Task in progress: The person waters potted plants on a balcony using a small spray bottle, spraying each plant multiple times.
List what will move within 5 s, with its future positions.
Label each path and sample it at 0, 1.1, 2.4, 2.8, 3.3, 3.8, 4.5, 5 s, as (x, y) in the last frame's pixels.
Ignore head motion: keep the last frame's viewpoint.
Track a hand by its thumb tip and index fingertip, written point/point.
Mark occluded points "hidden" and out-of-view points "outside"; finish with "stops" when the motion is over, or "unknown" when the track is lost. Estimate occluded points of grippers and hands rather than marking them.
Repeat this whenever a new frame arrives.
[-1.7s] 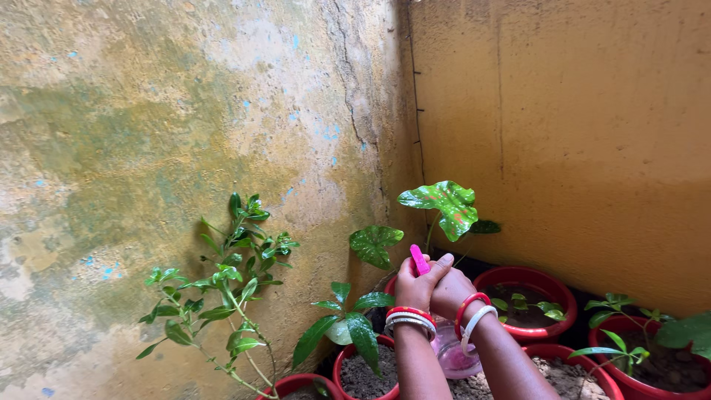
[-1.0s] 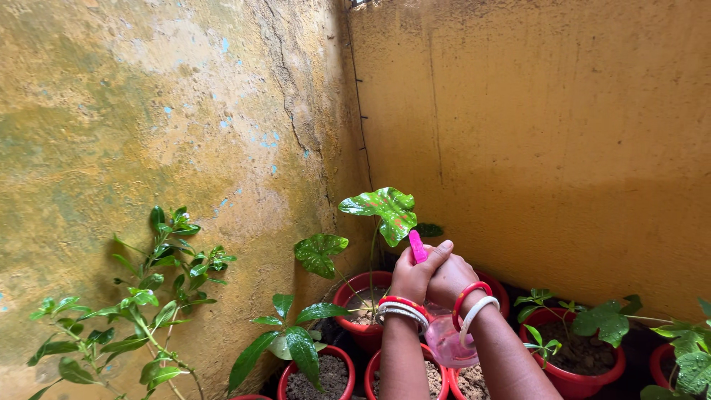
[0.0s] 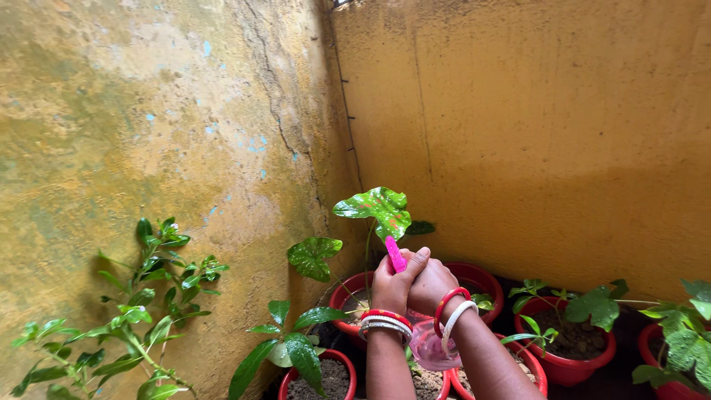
pink translucent spray bottle: (427, 331) (434, 326) (401, 326) stops
left hand: (423, 253)/(414, 255) (431, 241)/(423, 241) (400, 245)/(389, 244) (404, 248)/(393, 245) (404, 248)/(392, 243) (401, 246)/(388, 242) (402, 248)/(391, 244) (405, 247)/(394, 246)
right hand: (389, 276)/(393, 261) (397, 267)/(402, 251) (367, 276)/(373, 260) stops

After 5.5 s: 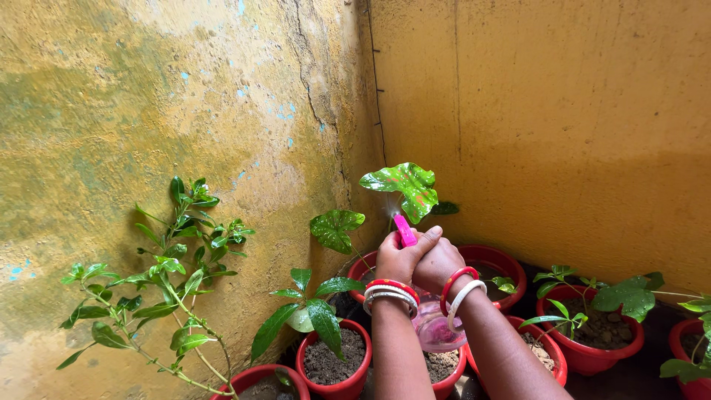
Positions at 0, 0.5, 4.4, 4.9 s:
pink translucent spray bottle: (431, 312) (433, 309) (468, 377) (463, 377)
left hand: (435, 230)/(422, 233) (437, 230)/(425, 228) (459, 309)/(456, 325) (452, 311)/(440, 327)

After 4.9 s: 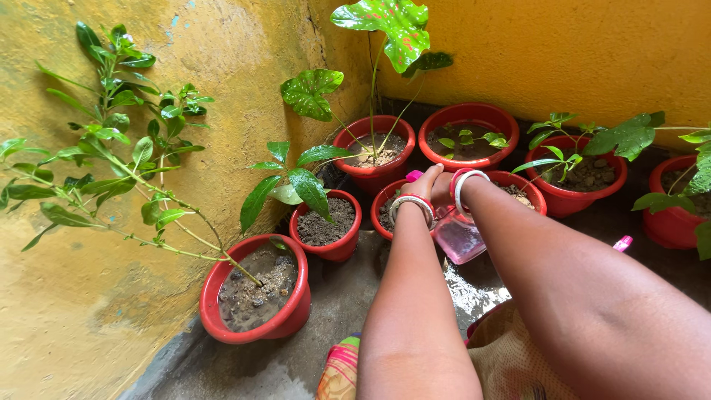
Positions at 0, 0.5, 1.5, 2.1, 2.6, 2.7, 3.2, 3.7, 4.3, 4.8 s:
pink translucent spray bottle: (450, 224) (458, 216) (453, 218) (468, 222) (478, 224) (484, 219) (550, 215) (535, 220) (570, 211) (619, 222)
left hand: (441, 165)/(428, 184) (448, 154)/(441, 170) (443, 161)/(429, 180) (455, 163)/(444, 180) (469, 166)/(449, 187) (479, 162)/(460, 181) (564, 147)/(541, 160) (544, 154)/(524, 169) (588, 133)/(567, 145) (646, 141)/(585, 162)

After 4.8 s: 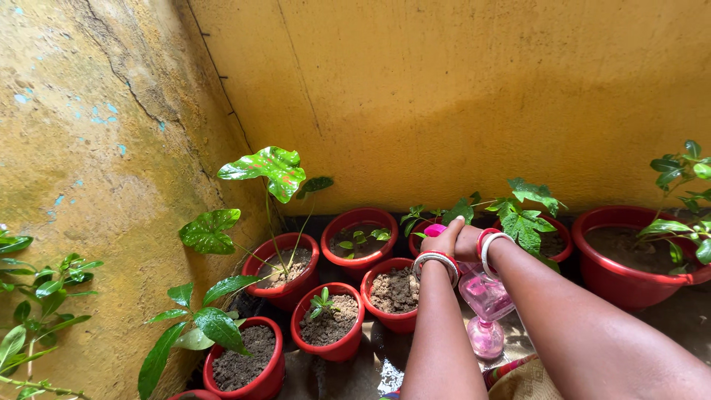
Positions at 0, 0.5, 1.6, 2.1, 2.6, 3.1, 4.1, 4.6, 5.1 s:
pink translucent spray bottle: (475, 281) (470, 283) (511, 282) (502, 287) (491, 283) (480, 284) (481, 280) stops
left hand: (462, 219)/(439, 240) (460, 223)/(437, 240) (502, 218)/(472, 238) (494, 226)/(468, 240) (481, 222)/(464, 235) (474, 225)/(471, 237) (479, 223)/(471, 229) (484, 222)/(478, 230) (481, 221)/(477, 233)
right hand: (432, 254)/(433, 249) (436, 254)/(436, 253) (477, 257)/(480, 255) (469, 256)/(469, 257) (461, 257)/(463, 251) (457, 253)/(464, 252) (454, 249)/(456, 239) (463, 252)/(467, 249) (463, 249)/(468, 249)

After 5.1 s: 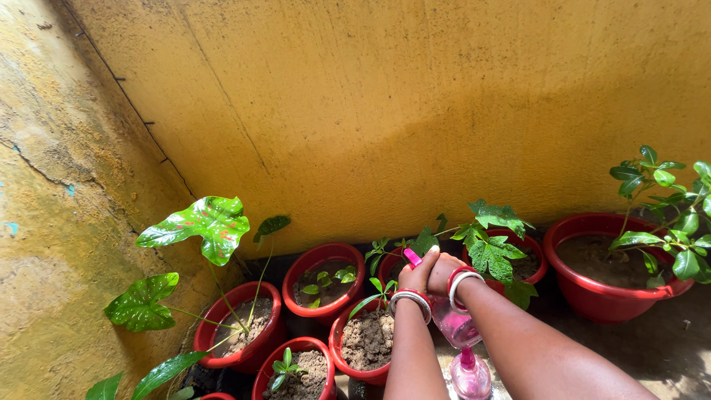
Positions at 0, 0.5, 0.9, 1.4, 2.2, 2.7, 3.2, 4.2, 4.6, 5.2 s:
pink translucent spray bottle: (447, 311) (445, 313) (446, 312) (448, 311) (447, 312) (445, 312) (463, 309) (545, 308) (534, 307) (505, 305)
left hand: (434, 249)/(434, 260) (433, 250)/(433, 259) (434, 251)/(433, 259) (434, 249)/(435, 258) (432, 251)/(433, 262) (430, 249)/(430, 262) (449, 246)/(449, 256) (540, 235)/(526, 249) (531, 235)/(518, 246) (498, 235)/(493, 245)
right hand: (419, 281)/(426, 278) (416, 285)/(423, 279) (418, 284)/(424, 278) (420, 282)/(428, 278) (418, 286)/(425, 281) (417, 284)/(425, 280) (436, 283)/(444, 277) (514, 271)/(521, 269) (504, 264)/(511, 262) (477, 271)/(482, 265)

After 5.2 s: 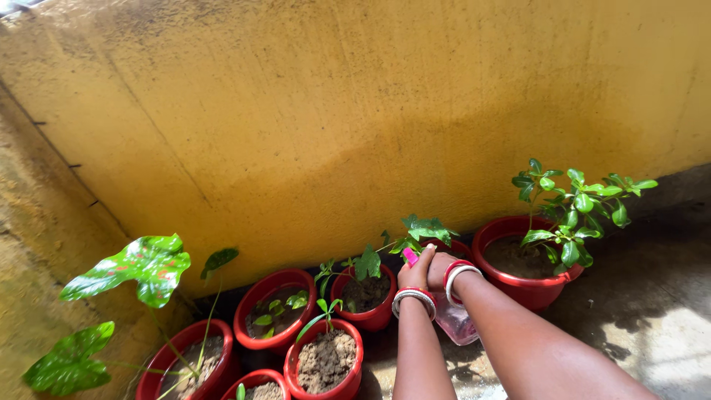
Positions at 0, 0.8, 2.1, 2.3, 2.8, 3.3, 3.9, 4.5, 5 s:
pink translucent spray bottle: (446, 309) (459, 303) (482, 298) (476, 299) (466, 302) (458, 303) (458, 307) (463, 306) (474, 300)
left hand: (432, 245)/(430, 254) (444, 241)/(443, 251) (469, 235)/(465, 248) (463, 237)/(460, 249) (456, 237)/(450, 249) (445, 241)/(440, 252) (438, 245)/(435, 257) (446, 243)/(441, 254) (460, 235)/(450, 249)
right hand: (418, 281)/(424, 274) (429, 274)/(435, 267) (456, 269)/(463, 265) (451, 273)/(457, 266) (440, 276)/(444, 265) (427, 274)/(429, 267) (428, 281)/(433, 274) (434, 278)/(436, 271) (446, 270)/(450, 264)

